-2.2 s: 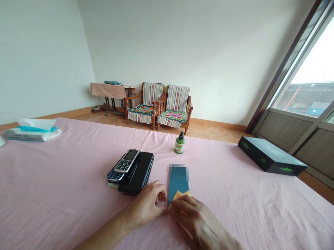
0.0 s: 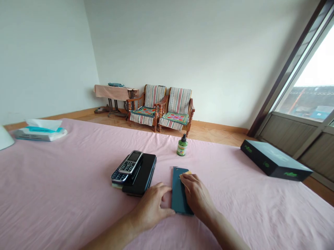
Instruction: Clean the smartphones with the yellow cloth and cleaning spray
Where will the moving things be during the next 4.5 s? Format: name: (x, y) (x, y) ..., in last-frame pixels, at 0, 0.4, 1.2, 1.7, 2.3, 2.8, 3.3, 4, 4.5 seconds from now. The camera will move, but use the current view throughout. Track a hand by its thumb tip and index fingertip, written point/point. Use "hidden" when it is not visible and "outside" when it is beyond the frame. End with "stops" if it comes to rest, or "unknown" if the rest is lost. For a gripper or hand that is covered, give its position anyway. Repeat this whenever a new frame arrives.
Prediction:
blue-backed smartphone: (181, 191) (181, 191) (181, 191) (181, 191) (181, 191) (181, 191) (182, 191) (174, 183) (177, 186)
yellow cloth: (185, 176) (180, 172) (178, 173) (184, 198) (185, 168) (193, 199) (196, 213) (202, 203) (207, 208)
left hand: (174, 216)/(174, 197) (173, 215)/(171, 202) (170, 211)/(166, 201) (168, 210)/(168, 202) (173, 218)/(175, 192) (173, 215)/(175, 190) (180, 220)/(180, 191) (173, 193)/(170, 199) (177, 197)/(168, 177)
right hand: (187, 187)/(177, 181) (178, 180)/(170, 183) (176, 183)/(168, 183) (177, 220)/(165, 204) (185, 176)/(177, 169) (193, 211)/(180, 207) (192, 194)/(189, 199) (205, 188)/(199, 191) (205, 189)/(201, 193)

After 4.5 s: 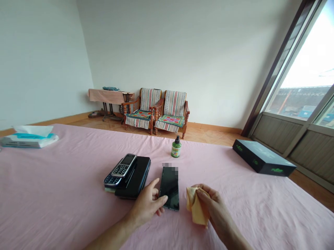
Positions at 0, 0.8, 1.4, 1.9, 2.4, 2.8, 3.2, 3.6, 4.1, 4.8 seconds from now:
blue-backed smartphone: (170, 187) (201, 189) (220, 190) (214, 183) stops
yellow cloth: (197, 206) (232, 194) (231, 195) (219, 200) (209, 205) stops
left hand: (170, 198)/(162, 179) (202, 195)/(193, 195) (223, 207)/(219, 198) (196, 225)/(201, 195) (129, 181)/(130, 170) (128, 169)/(120, 153) (126, 169)/(124, 154) (123, 168)/(123, 153) (128, 163)/(125, 151) (143, 166)/(141, 151)
right hand: (196, 188)/(193, 193) (236, 184)/(232, 182) (236, 184)/(232, 180) (221, 187)/(216, 187) (209, 192)/(206, 190) stops

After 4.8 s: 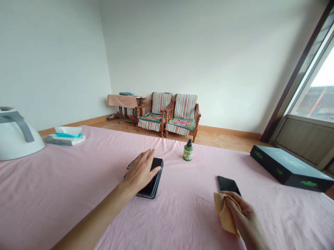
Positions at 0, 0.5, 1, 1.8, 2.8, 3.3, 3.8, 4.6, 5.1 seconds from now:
yellow cloth: (225, 212) (224, 213) (225, 213) (225, 214) (226, 212) (214, 189) (192, 186) (195, 179) (193, 183)
black smartphone: (151, 178) (149, 182) (138, 185) (149, 190) (190, 202) (194, 202) stops
left hand: (157, 166)/(155, 152) (170, 166)/(164, 163) (173, 186)/(170, 168) (143, 206)/(143, 177) (188, 235)/(186, 187) (194, 237)/(196, 208) (190, 234)/(193, 213) (190, 234)/(196, 215) (190, 235)/(196, 216)
right hand: (224, 198)/(221, 196) (224, 198)/(219, 195) (224, 197)/(219, 195) (224, 199)/(220, 197) (227, 198)/(222, 197) (216, 176)/(211, 177) (197, 194)/(188, 194) (199, 184)/(191, 186) (198, 183)/(190, 183)

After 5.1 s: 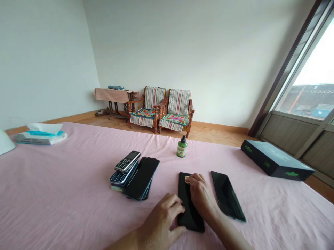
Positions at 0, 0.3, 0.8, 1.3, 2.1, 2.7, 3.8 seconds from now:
yellow cloth: (187, 180) (186, 176) (184, 175) (182, 174) (185, 179) (184, 181) (184, 185)
left hand: (184, 235)/(190, 215) (183, 234)/(190, 215) (185, 237)/(194, 216) (187, 237)/(194, 219) (178, 222)/(189, 212) (180, 217)/(180, 232) (175, 219)/(178, 219)
right hand: (193, 180)/(184, 181) (192, 180)/(182, 179) (189, 179)/(180, 177) (188, 179)/(179, 180) (193, 185)/(181, 185) (193, 187)/(181, 188) (191, 190)/(184, 195)

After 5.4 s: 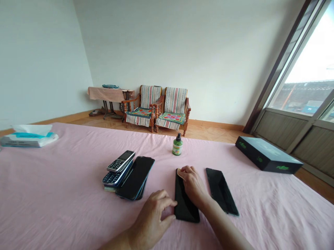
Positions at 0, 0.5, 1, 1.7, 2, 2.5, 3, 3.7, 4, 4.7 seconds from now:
yellow cloth: (180, 174) (190, 177) (191, 174) (193, 181) (193, 175) (188, 180) (185, 189) (183, 191) (190, 185) (184, 191)
black smartphone: (186, 196) (186, 196) (186, 196) (186, 196) (186, 196) (186, 196) (186, 196) (186, 196) (186, 196) (180, 191)
right hand: (186, 176)/(176, 174) (195, 180)/(187, 184) (196, 177)/(189, 182) (197, 183)/(191, 188) (196, 178)/(190, 183) (192, 181)/(186, 188) (186, 188)/(181, 197) (188, 192)/(181, 201) (198, 190)/(190, 193) (191, 194)/(181, 196)

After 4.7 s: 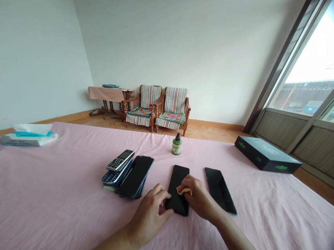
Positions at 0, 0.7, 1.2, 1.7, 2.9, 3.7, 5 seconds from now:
yellow cloth: (182, 190) (184, 189) (181, 197) (179, 188) (179, 202) (174, 196) (172, 190)
left hand: (170, 212)/(174, 202) (165, 211)/(171, 203) (165, 210)/(170, 199) (166, 209)/(168, 200) (165, 210)/(168, 202) (162, 208)/(164, 203) (163, 207)/(163, 202)
right hand: (189, 193)/(180, 195) (193, 196)/(183, 198) (190, 200)/(180, 205) (185, 195)/(175, 203) (177, 199)/(174, 213) (175, 195)/(168, 205) (177, 191)/(166, 197)

